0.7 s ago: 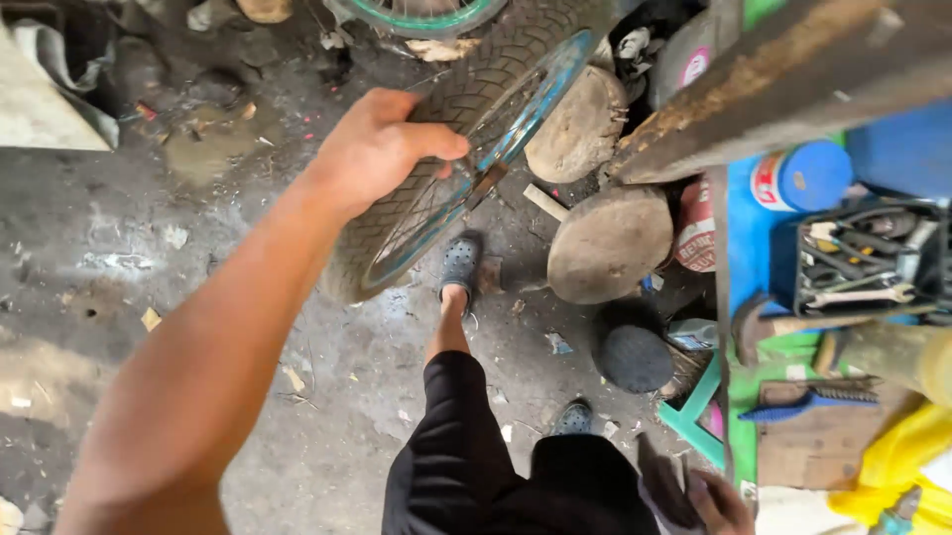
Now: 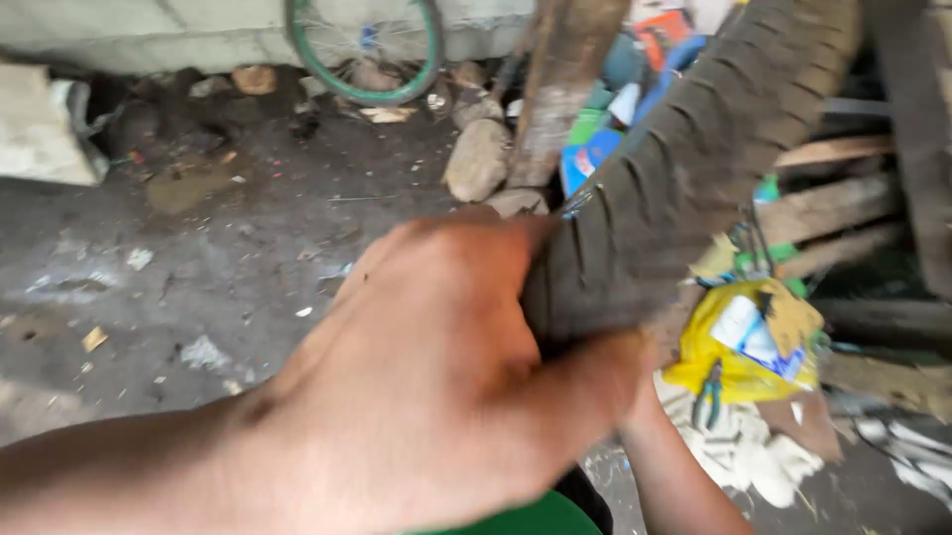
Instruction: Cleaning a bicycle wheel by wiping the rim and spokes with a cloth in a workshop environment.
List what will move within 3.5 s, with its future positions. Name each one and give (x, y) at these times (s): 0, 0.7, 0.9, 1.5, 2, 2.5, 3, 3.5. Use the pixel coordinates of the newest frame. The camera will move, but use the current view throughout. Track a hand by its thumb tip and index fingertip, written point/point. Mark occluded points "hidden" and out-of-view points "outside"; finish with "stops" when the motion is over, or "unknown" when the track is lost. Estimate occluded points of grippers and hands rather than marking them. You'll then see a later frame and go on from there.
bicycle wheel with blue rim: (692, 171) outside outside (682, 347) (460, 288) (424, 280) (534, 321) (658, 383)
purple cloth: (590, 388) (678, 421) (692, 419) outside (740, 426) (706, 343) stops
left hand: (616, 350)/(549, 355) outside/(898, 498) outside/(937, 493) (615, 357)/(598, 337) (388, 333)/(381, 310) (352, 309)/(339, 298) (470, 339)/(471, 322) (602, 362)/(595, 346)
right hand: (561, 335)/(579, 284) (734, 417)/(763, 390) (740, 433)/(763, 408) outside (759, 445)/(775, 436) (601, 496)/(597, 488) outside outside

